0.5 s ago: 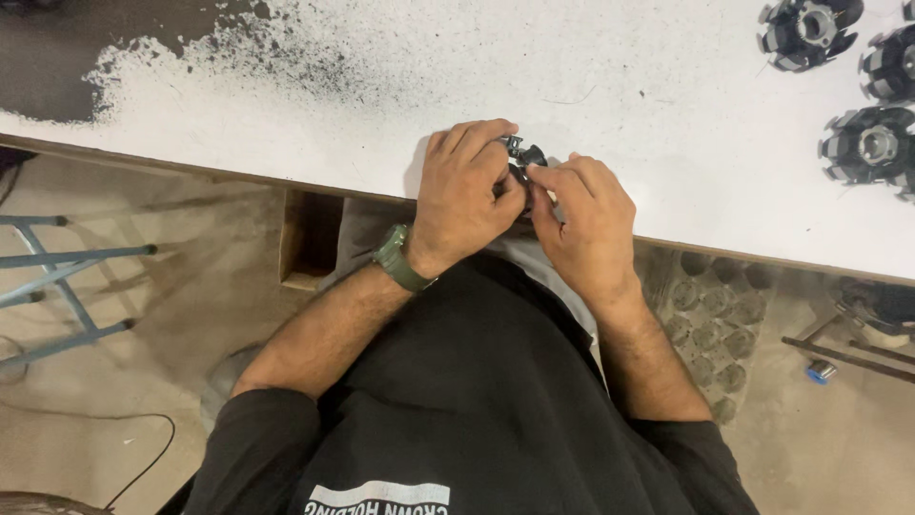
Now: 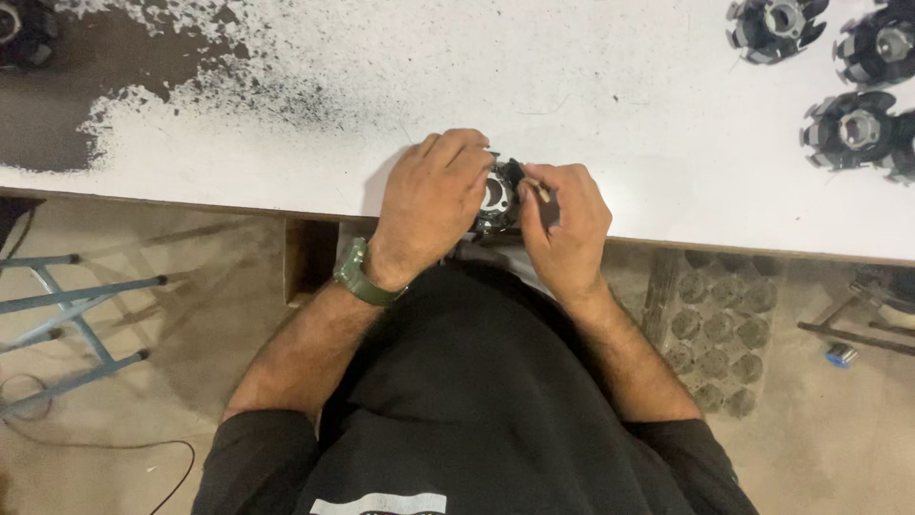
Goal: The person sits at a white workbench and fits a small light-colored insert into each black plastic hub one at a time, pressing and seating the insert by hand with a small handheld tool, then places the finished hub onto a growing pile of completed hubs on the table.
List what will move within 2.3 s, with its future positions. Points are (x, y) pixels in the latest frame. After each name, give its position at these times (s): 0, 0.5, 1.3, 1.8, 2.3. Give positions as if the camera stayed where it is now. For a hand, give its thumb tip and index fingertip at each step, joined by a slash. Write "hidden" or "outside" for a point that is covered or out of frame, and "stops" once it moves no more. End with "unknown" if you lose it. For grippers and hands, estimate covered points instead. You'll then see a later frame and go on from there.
black plastic hub with metal center: (496, 196) (502, 199) (496, 198) (562, 161) (746, 62)
small handheld blade tool: (539, 189) (529, 171) (516, 208) (599, 159) (626, 142)
left hand: (492, 177)/(491, 156) (487, 186)/(491, 172) (475, 201)/(474, 175) (433, 160)/(428, 133) (303, 35)/outside
right hand: (526, 183)/(531, 168) (526, 177)/(530, 161) (507, 202)/(507, 191) (592, 150)/(594, 140) (623, 146)/(637, 135)

